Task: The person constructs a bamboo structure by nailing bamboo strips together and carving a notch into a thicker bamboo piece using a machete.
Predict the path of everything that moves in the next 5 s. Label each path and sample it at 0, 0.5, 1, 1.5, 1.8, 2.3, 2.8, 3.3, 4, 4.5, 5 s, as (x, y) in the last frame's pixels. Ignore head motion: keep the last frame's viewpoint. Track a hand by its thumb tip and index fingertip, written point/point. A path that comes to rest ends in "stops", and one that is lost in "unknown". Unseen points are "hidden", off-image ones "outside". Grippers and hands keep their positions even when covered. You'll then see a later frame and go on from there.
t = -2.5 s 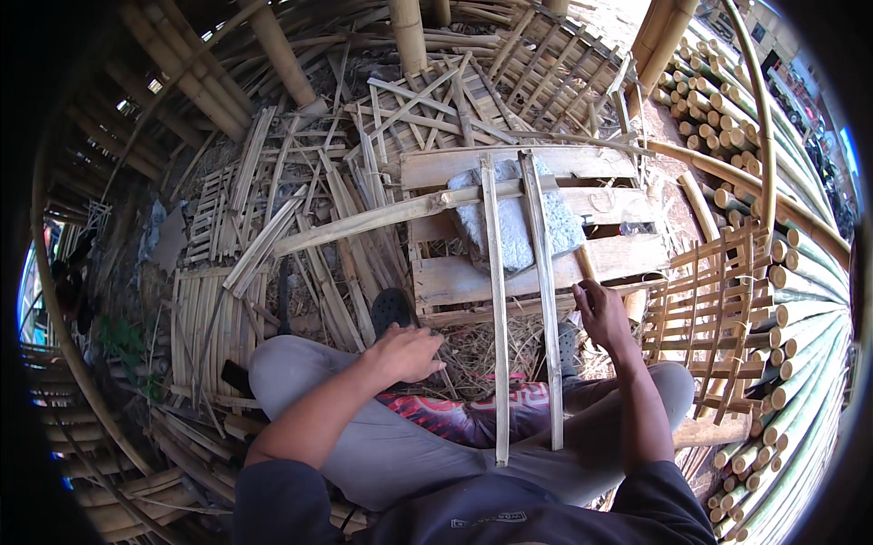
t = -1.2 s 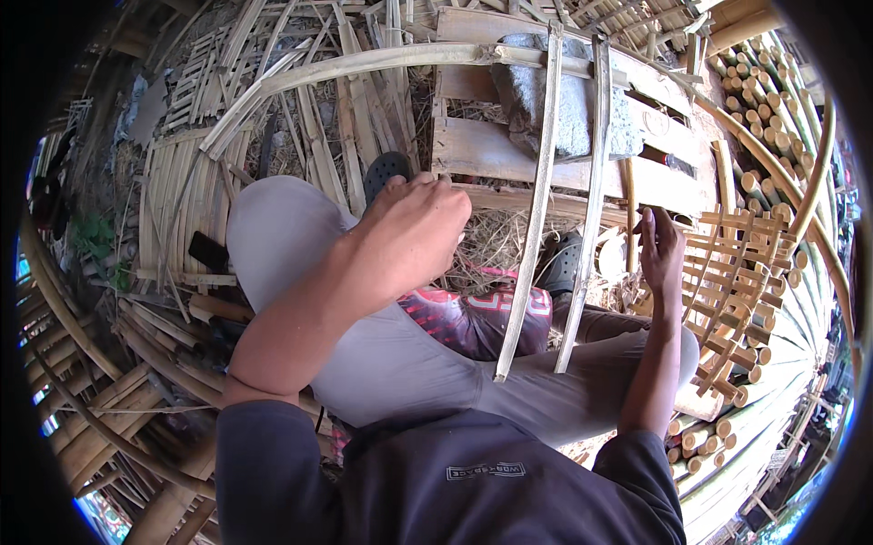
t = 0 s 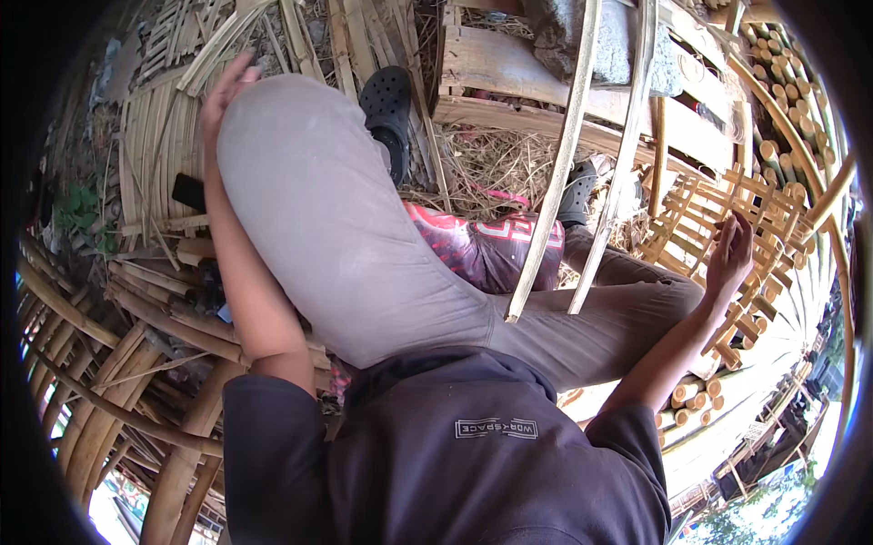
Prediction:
thick bamboo strip with a node: hidden (303, 71) (303, 71) (303, 71) (303, 71) (306, 68) (291, 67) (256, 54) (141, 164) (179, 171) (209, 160)
left hand: (239, 79)/(262, 50) (306, 138)/(304, 136) (318, 151)/(305, 153) (331, 122)/(316, 120) (327, 122)/(313, 123) (321, 98)/(330, 96) (306, 100)/(317, 97) (270, 106)/(278, 111) (188, 205)/(196, 210) (219, 228)/(223, 227) (249, 219)/(251, 222)
right hand: (730, 220)/(734, 212) (711, 309)/(717, 307) (602, 354)/(645, 324) (598, 365)/(635, 339) (602, 358)/(637, 331) (605, 355)/(638, 328) (604, 355)/(636, 329) (607, 352)/(638, 329) (226, 205)/(247, 171) (239, 154)/(256, 158) (245, 140)/(252, 147)

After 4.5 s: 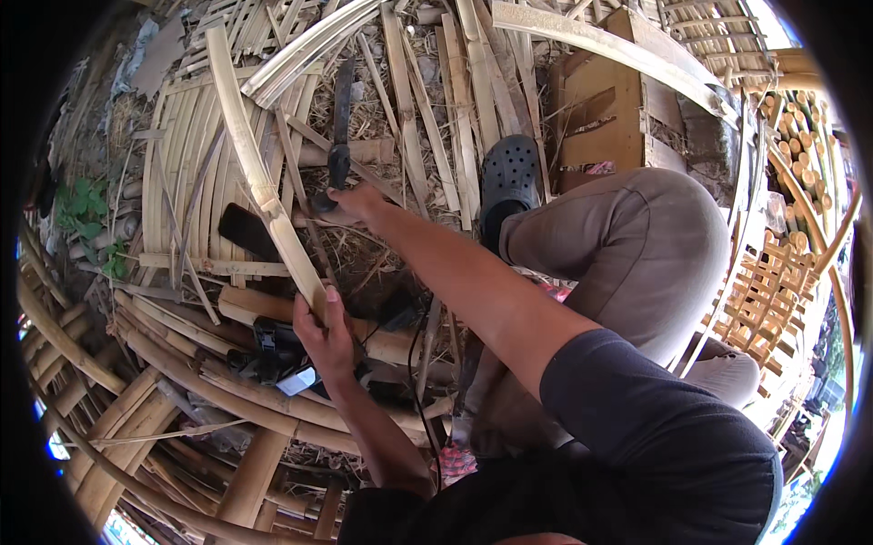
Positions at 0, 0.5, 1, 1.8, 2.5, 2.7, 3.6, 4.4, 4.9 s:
machete with black handle: (341, 131) (350, 132) (418, 127) (418, 138) (418, 138) (422, 138) (420, 138) (417, 137) (396, 128)
thick bamboo strip with a node: (266, 198) (303, 193) (386, 213) (395, 205) (395, 205) (395, 205) (395, 205) (395, 205) (369, 192)
left hand: (329, 288)/(328, 286) (364, 281)/(362, 283) (383, 260)/(370, 264) (242, 208)/(211, 230) (244, 213)/(211, 236) (246, 210)/(214, 233) (244, 209)/(212, 231) (403, 245)/(383, 241) (399, 243)/(395, 242)
right hand: (324, 192)/(339, 201) (335, 177)/(339, 187) (448, 173)/(447, 174) (453, 191)/(448, 192) (451, 190)/(448, 191) (453, 190)/(449, 191) (451, 191)/(449, 192) (443, 184)/(443, 187) (403, 165)/(408, 166)

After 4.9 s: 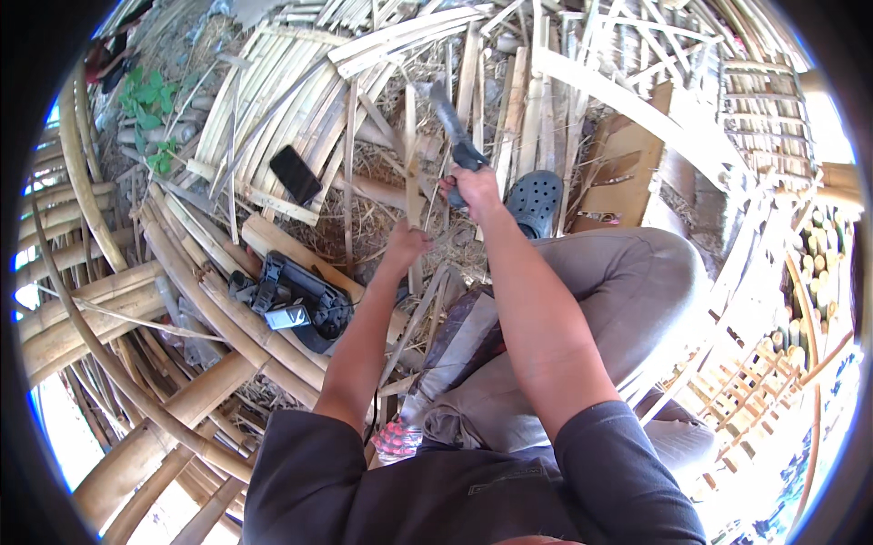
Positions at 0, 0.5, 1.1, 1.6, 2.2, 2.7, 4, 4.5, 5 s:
machete with black handle: (454, 131) outside hidden (760, 249) (674, 266) (794, 321) (806, 368) (804, 347) (704, 257)
thick bamboo strip with a node: (412, 177) (385, 119) (818, 266) (746, 289) (733, 319) (726, 292) (730, 327) (733, 313) (730, 316)
left hand: (422, 229)/(418, 229) (412, 204)/(407, 212) (729, 380)/(727, 355) (679, 356)/(680, 318) (664, 363)/(672, 326) (667, 353)/(653, 339) (666, 354)/(689, 313) (667, 368)/(655, 349) (669, 373)/(664, 351)
right hand: (449, 163)/(452, 165) (475, 76)/(537, 28) (800, 412)/(803, 394) (736, 365)/(721, 353) (693, 372)/(685, 367) (750, 407)/(737, 370) (758, 403)/(756, 379) (747, 395)/(746, 370) (689, 374)/(713, 351)

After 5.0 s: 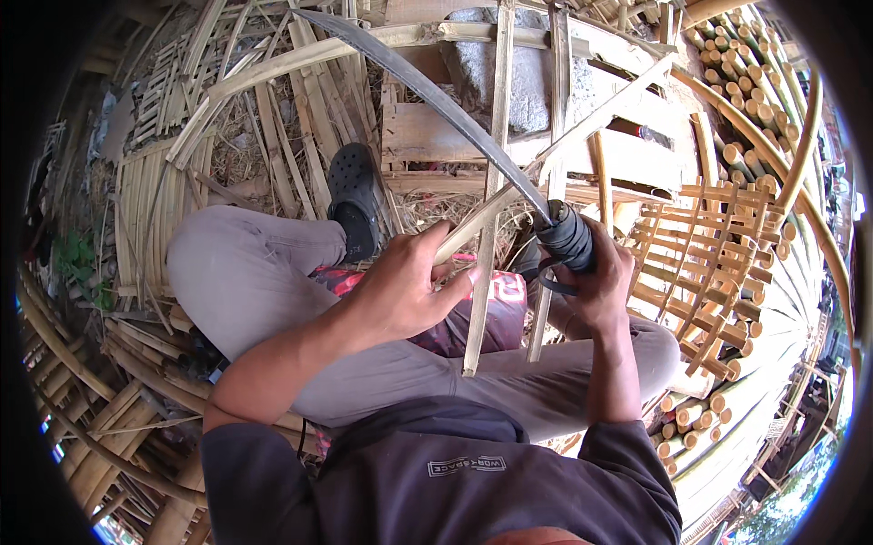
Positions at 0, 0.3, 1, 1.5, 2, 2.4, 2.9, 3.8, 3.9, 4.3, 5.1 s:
machete with black handle: (464, 123) (481, 120) (635, 123) (600, 134) (595, 135) (588, 136) (572, 140) (603, 135) (601, 133) (603, 133) (527, 62)
thick bamboo strip with a node: (543, 161) (543, 166) (479, 97) (519, 129) (512, 125) (527, 122) (395, 46) (507, 106) (503, 108) (499, 102) (520, 102)
left hand: (477, 274)/(459, 253) (475, 277)/(455, 261) (450, 238)/(443, 215) (453, 262)/(448, 233) (462, 259)/(436, 217) (438, 235)/(434, 197) (364, 173)/(380, 170) (440, 246)/(448, 227) (439, 246)/(444, 225) (438, 246)/(436, 230) (428, 232)/(412, 234)
right hand: (547, 260)/(572, 216) (553, 257)/(576, 212) (621, 193)/(639, 202) (603, 186)/(625, 188) (548, 169)/(579, 120) (537, 132)/(549, 118) (542, 173)/(559, 185) (606, 213)/(630, 208) (600, 211)/(623, 201) (607, 190)/(626, 186) (608, 187)/(630, 177)

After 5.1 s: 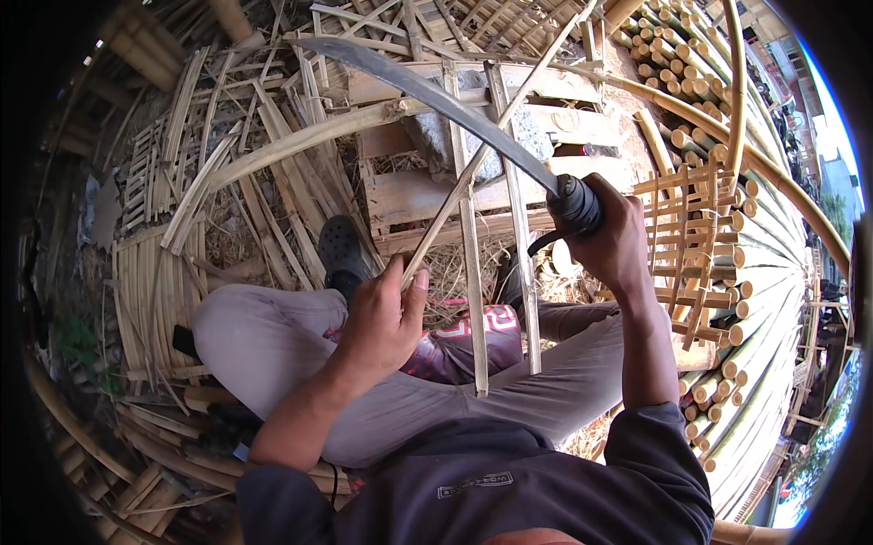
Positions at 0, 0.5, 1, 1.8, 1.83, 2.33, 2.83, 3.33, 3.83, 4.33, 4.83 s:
machete with black handle: (477, 125) (516, 96) (576, 111) (560, 209) (579, 193) (726, 236) (742, 274) (566, 196) (583, 203) (675, 209) (749, 261)
thick bamboo strip with a node: (477, 161) (523, 194) (540, 214) (571, 255) (575, 253) (612, 305) (605, 267) (587, 243) (612, 266) (620, 281) (591, 240)
left hand: (426, 279)/(413, 284) (437, 302)/(418, 285) (438, 306)/(432, 302) (457, 316)/(451, 307) (460, 317)/(454, 308) (501, 343)/(490, 335) (513, 325)/(490, 324) (506, 304)/(490, 289) (515, 315)/(504, 299) (519, 328)/(505, 322) (501, 306)/(496, 319)
right hand: (561, 210)/(577, 197) (606, 178)/(614, 176) (631, 208)/(640, 202) (641, 284)/(646, 263) (646, 281)/(652, 260) (721, 318)/(731, 307) (716, 347)/(730, 342) (639, 306)/(649, 283) (646, 299)/(653, 286) (682, 299)/(691, 285) (726, 326)/(735, 321)

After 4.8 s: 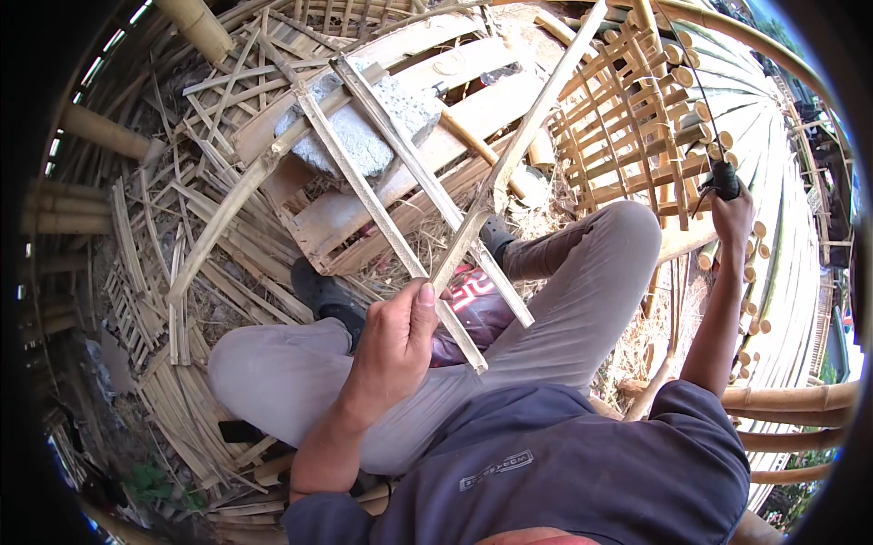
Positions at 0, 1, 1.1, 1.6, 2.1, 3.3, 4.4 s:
machete with black handle: (707, 109) (617, 70) (590, 76) (532, 109) (462, 141) (554, 77) (444, 125)
thick bamboo strip with a node: (502, 174) (489, 193) (482, 190) (500, 200) (488, 200) (365, 173) (383, 172)
left hand: (435, 289)/(446, 298) (446, 304)/(429, 301) (439, 303)/(423, 299) (446, 302)/(430, 290) (446, 305)/(428, 286) (379, 286)/(373, 288) (391, 295)/(382, 286)
right hand: (714, 187)/(721, 178) (613, 173)/(616, 144) (614, 192)/(605, 157) (592, 254)/(578, 219) (560, 282)/(537, 242) (546, 162)/(559, 152) (475, 129)/(491, 117)

